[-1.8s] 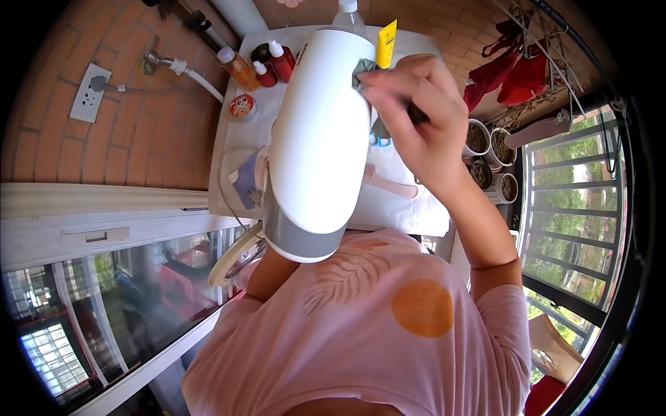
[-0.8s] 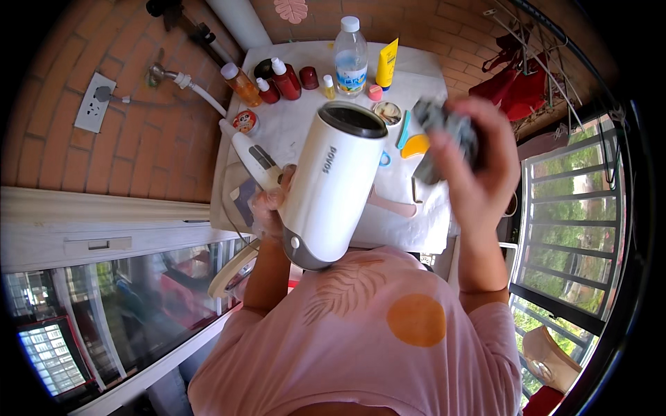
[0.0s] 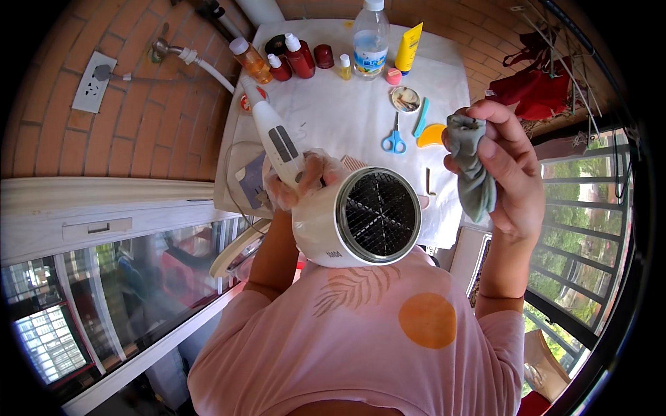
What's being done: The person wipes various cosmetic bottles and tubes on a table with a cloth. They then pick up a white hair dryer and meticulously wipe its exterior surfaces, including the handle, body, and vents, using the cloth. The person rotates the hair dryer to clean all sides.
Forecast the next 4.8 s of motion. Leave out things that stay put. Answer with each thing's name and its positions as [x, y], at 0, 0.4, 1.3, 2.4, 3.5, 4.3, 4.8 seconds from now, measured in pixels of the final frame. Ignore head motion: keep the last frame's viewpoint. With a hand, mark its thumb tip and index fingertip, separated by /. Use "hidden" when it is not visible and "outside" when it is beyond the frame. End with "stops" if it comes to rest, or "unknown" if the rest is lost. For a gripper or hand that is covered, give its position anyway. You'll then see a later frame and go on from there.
white and gray hair dryer: [338, 213] [338, 225] [426, 141] [383, 145] [342, 133] [313, 111] [327, 98]
gray-green cloth: [468, 164] [434, 172] [449, 216] [489, 185] [461, 100] [437, 125] [375, 155]
left hand: [284, 204]/[297, 193] [284, 208]/[298, 198] [297, 166]/[285, 134] [372, 218]/[390, 153] [360, 203]/[375, 153] [264, 159]/[375, 157] [280, 149]/[380, 169]
right hand: [479, 144]/[469, 104] [417, 190]/[397, 181] [454, 195]/[424, 146] [468, 119]/[439, 130] [442, 101]/[436, 84] [413, 122]/[424, 86] [403, 153]/[394, 129]

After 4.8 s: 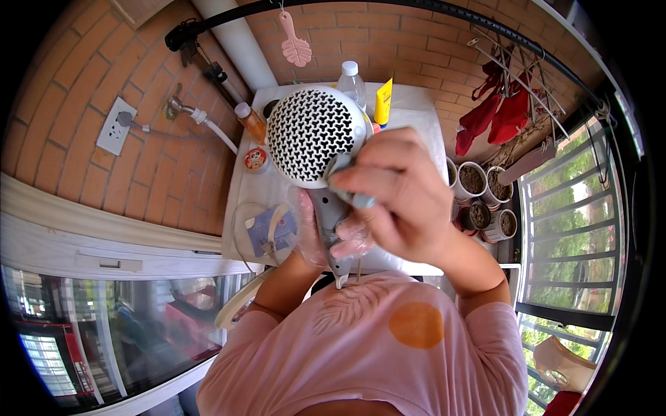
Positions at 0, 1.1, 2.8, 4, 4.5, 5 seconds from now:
white and gray hair dryer: [315, 151] [335, 164] [335, 166] [342, 179] [364, 198] [363, 214]
gray-green cloth: [346, 177] [418, 100] [412, 137] [443, 140] [454, 159] [450, 181]
left hand: [284, 190]/[359, 199] [372, 207]/[376, 205] [365, 228]/[364, 202] [375, 234]/[365, 203] [392, 254]/[393, 225] [396, 262]/[393, 217]
right hand: [364, 175]/[353, 158] [404, 108]/[387, 87] [393, 151]/[386, 136] [413, 153]/[415, 135] [436, 178]/[426, 156] [434, 199]/[426, 178]

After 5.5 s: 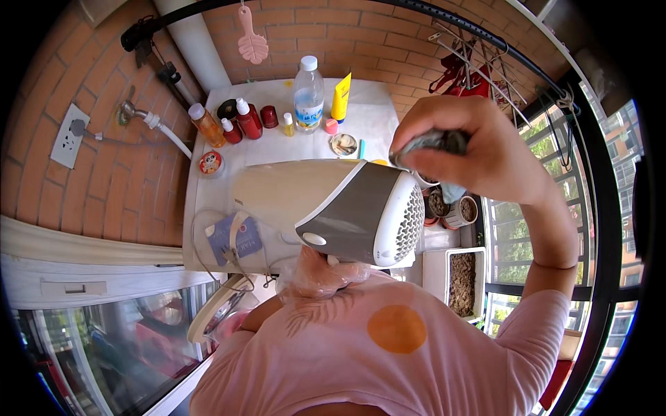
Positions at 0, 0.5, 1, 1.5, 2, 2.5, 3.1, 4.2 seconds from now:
white and gray hair dryer: [328, 211] [302, 184] [288, 152] [276, 143] [249, 142] [256, 134] [283, 113] [293, 101]
gray-green cloth: [432, 146] [430, 161] [378, 171] [302, 201] [337, 226] [350, 244] [367, 280] [332, 170]
left hand: [364, 260]/[358, 214] [344, 230]/[350, 226] [278, 189]/[324, 195] [273, 161]/[303, 153] [291, 144]/[304, 138] [299, 137]/[303, 135] [282, 146]/[334, 134] [272, 152]/[316, 154]
right hand: [416, 160]/[402, 143] [406, 178]/[405, 153] [362, 173]/[363, 152] [319, 219]/[304, 206] [344, 216]/[334, 205] [333, 234]/[325, 225] [365, 235]/[339, 246] [332, 176]/[324, 158]

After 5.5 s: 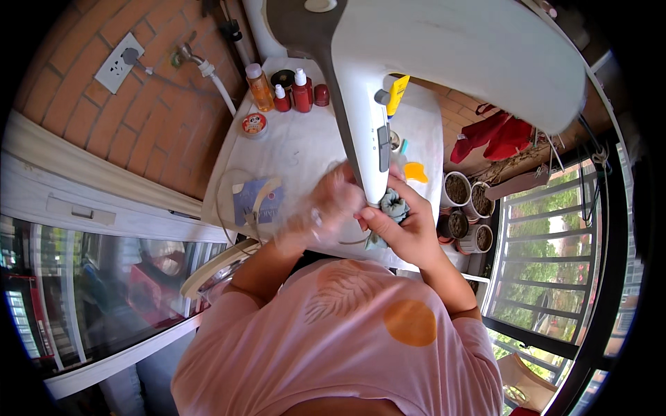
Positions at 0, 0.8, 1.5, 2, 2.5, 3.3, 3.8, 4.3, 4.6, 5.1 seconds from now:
white and gray hair dryer: [390, 42] [355, 22] [368, 55] [365, 89] [361, 102] [354, 97] [363, 104] [358, 85] [333, 77] [346, 85]
gray-green cloth: [388, 211] [389, 187] [390, 164] [398, 185] [421, 120] [481, 118] [425, 106] [463, 138] [528, 148] [471, 127]
left hand: [353, 179]/[387, 167] [314, 153]/[359, 183] [319, 164]/[355, 212] [333, 153]/[351, 160] [350, 181]/[356, 174] [338, 179]/[352, 178] [346, 192]/[364, 188] [318, 165]/[350, 176] [295, 159]/[331, 170] [310, 182]/[344, 182]
right hand: [361, 217]/[363, 180] [354, 98]/[330, 68] [365, 176]/[366, 133] [383, 194]/[397, 155] [424, 110]/[435, 93] [474, 107]/[482, 93] [421, 112]/[407, 90] [458, 176]/[452, 163] [530, 148]/[530, 132] [458, 128]/[462, 98]

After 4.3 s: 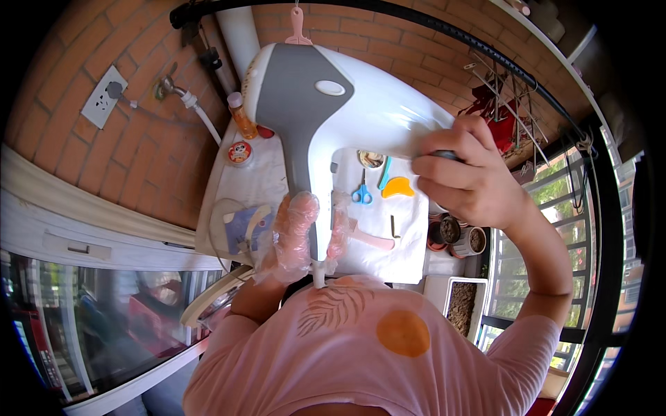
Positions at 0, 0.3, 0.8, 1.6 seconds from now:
white and gray hair dryer: [338, 114] [314, 108] [326, 117] [377, 167]
gray-green cloth: [443, 156] [508, 156] [449, 149] [450, 185]
left hand: [305, 198]/[337, 203] [283, 193]/[318, 199] [299, 216]/[331, 210] [329, 203]/[341, 210]
right hand: [441, 193]/[434, 182] [511, 156]/[510, 141] [437, 150]/[438, 122] [441, 180]/[434, 173]

